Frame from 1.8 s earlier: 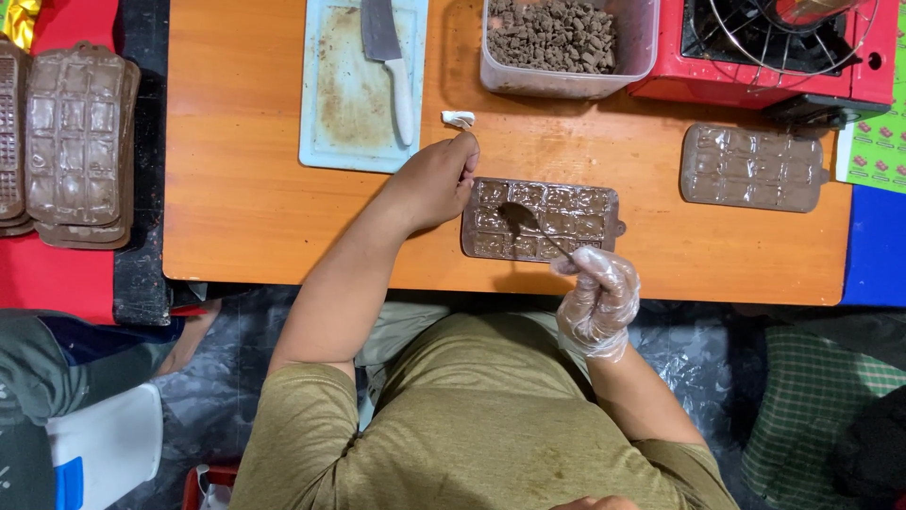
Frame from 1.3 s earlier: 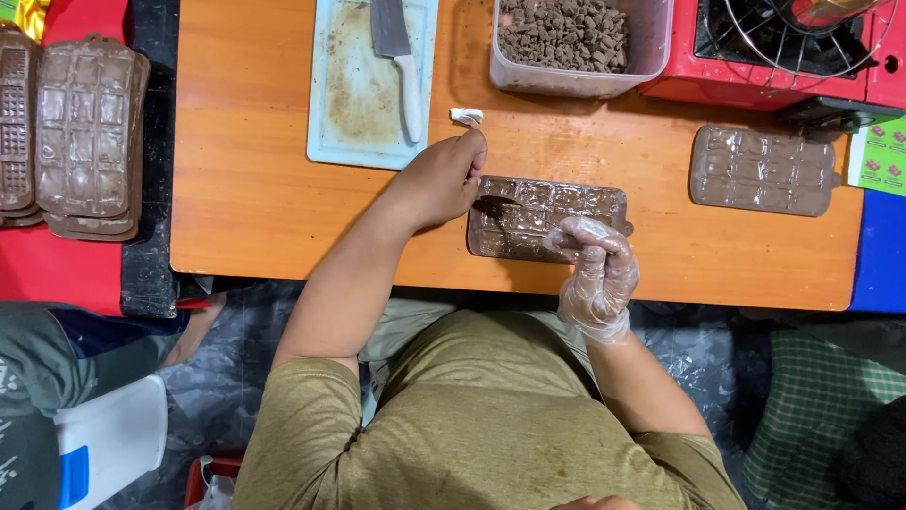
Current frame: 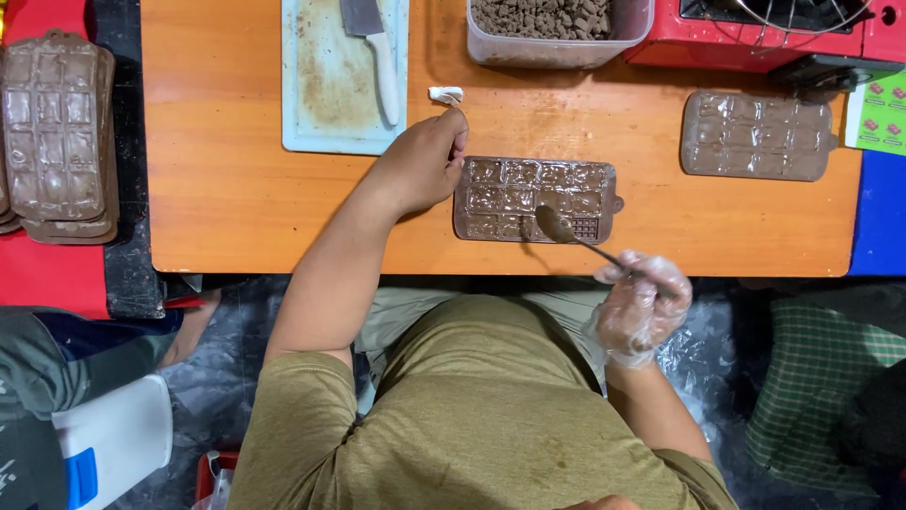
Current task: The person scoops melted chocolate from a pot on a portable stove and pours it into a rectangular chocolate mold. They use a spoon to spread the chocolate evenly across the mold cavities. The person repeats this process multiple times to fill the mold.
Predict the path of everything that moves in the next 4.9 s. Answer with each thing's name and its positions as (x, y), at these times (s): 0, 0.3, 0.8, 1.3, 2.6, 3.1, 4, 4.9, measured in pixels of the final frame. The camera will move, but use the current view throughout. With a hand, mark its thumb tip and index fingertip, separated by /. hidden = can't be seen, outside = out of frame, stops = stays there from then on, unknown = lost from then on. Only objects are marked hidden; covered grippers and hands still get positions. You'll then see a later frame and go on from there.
metal spoon: (595, 249) (619, 243) (593, 252) (596, 249) (616, 240) (655, 240) (640, 238) (656, 237)
right hand: (650, 271)/(647, 273) (679, 260)/(693, 253) (647, 256)/(661, 244) (654, 255)/(668, 244) (677, 249)/(692, 238) (721, 253)/(741, 239) (707, 244)/(719, 233) (724, 253)/(733, 246)

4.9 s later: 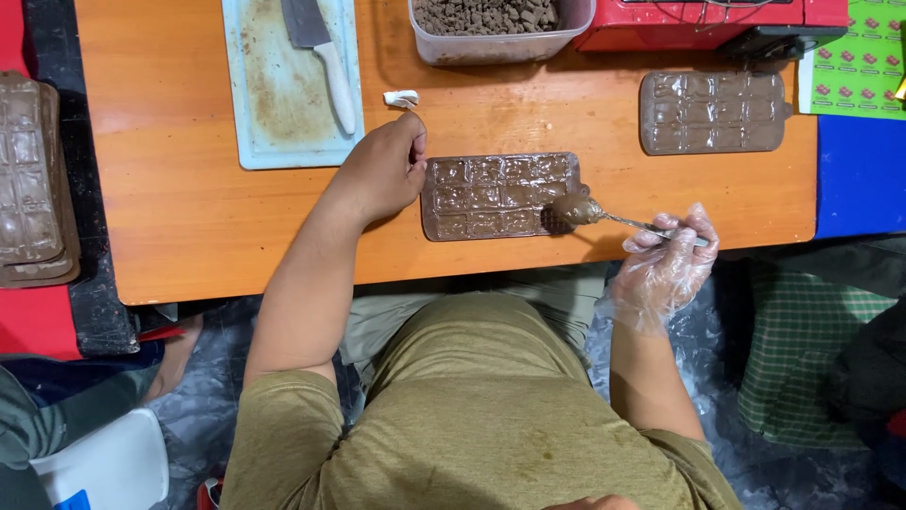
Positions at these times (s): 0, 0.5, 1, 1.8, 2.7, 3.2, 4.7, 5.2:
metal spoon: (624, 221) (623, 229) (620, 231) (640, 212) outside outside outside outside
right hand: (691, 230)/(698, 222) (689, 236)/(695, 230) (688, 241)/(696, 233) (720, 208)/(719, 200) outside outside outside outside

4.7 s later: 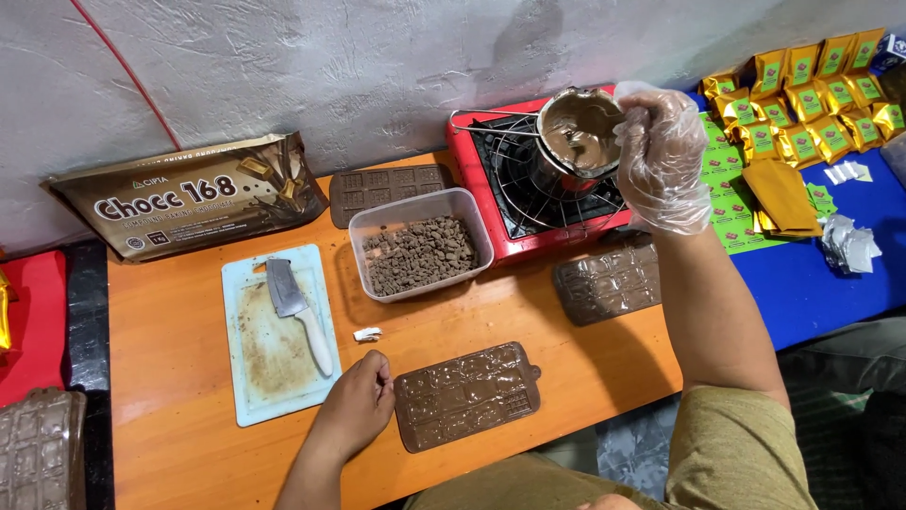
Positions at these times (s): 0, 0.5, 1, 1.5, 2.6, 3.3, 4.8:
right hand: (646, 109)/(629, 103) (652, 109)/(632, 105) (650, 108)/(633, 102) (641, 107)/(625, 102) (646, 113)/(627, 105) (644, 114)/(626, 110) (622, 120)/(609, 119)

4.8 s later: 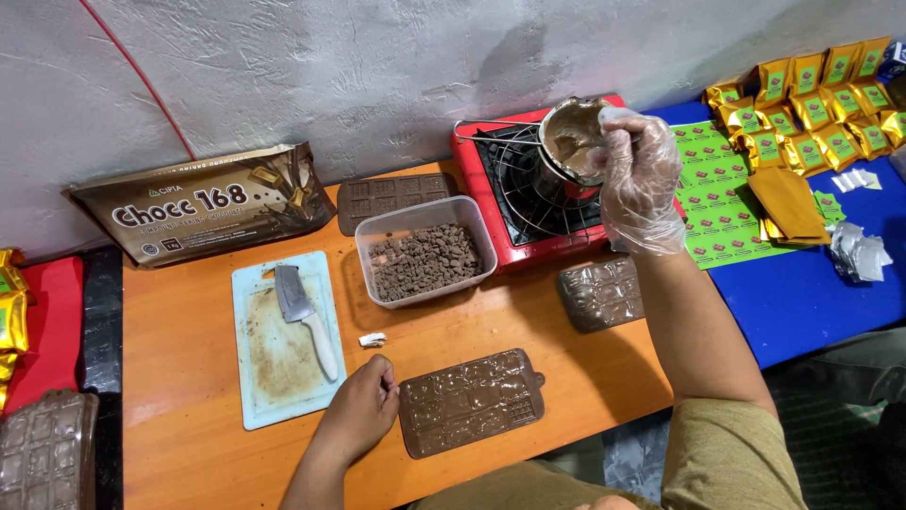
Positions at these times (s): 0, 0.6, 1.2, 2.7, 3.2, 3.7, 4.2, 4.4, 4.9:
metal spoon: (595, 142) (624, 135) (614, 136) (609, 160) (609, 161) (608, 166) (627, 158) (615, 174) (651, 215)
left hand: (393, 391)/(387, 392) (394, 390)/(388, 391) (394, 390)/(388, 391) (389, 394)/(386, 393) (390, 396)/(388, 396) (388, 395)/(387, 395) (389, 394)/(387, 393) (394, 406)/(392, 393) (432, 463)/(413, 383)
right hand: (620, 129)/(608, 127) (658, 121)/(648, 116) (661, 126)/(649, 118) (649, 144)/(642, 135) (651, 155)/(650, 150) (655, 164)/(650, 161) (688, 180)/(687, 169) (668, 195)/(669, 186) (731, 255)/(732, 233)

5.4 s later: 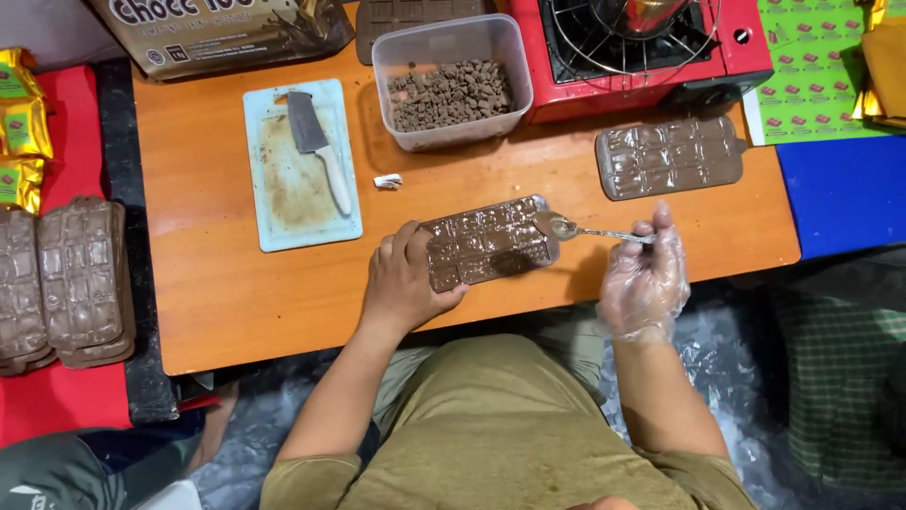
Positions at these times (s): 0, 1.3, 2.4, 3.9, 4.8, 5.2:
metal spoon: (600, 232) (590, 216) (575, 218) stops
brown silicone chocolate mold: (487, 244) (485, 209) stops
left hand: (461, 290)/(428, 237) (438, 241)/(422, 200) (414, 220)/(411, 216) stops
right hand: (665, 232)/(663, 211) (661, 214)/(656, 195) (634, 231)/(620, 230) (636, 225)/(624, 229) (644, 231)/(633, 233) (635, 226)/(626, 229)

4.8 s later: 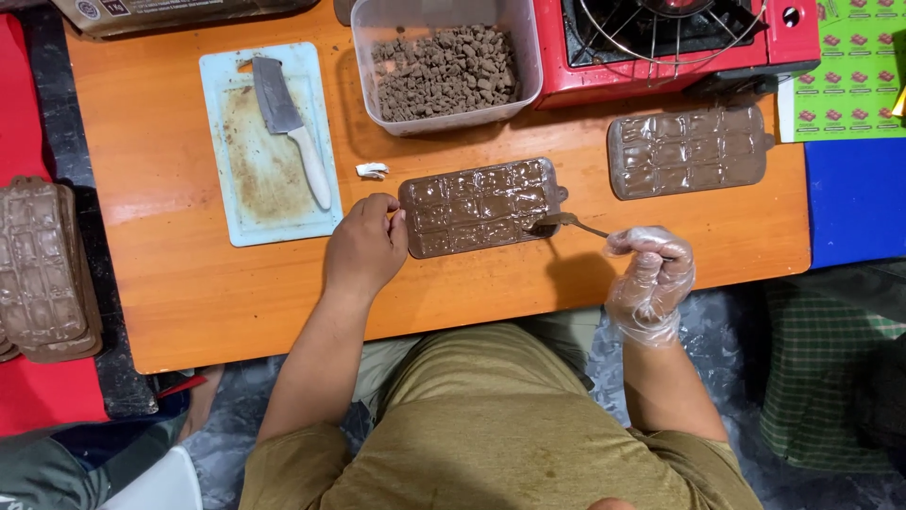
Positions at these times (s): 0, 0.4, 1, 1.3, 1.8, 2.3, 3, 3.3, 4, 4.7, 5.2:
metal spoon: (587, 228) (583, 227) (586, 227) (579, 230) (588, 234) (588, 238) (577, 235) (571, 237) (569, 242) (592, 242) (591, 243)
right hand: (653, 255)/(640, 251) (644, 248)/(633, 246) (653, 257)/(636, 251) (639, 258)/(624, 254) (651, 265)/(637, 260) (655, 270)/(641, 264) (645, 264)/(630, 257) (636, 261)/(621, 259) (642, 267)/(625, 264) (661, 269)/(647, 264) (654, 264)/(643, 263)

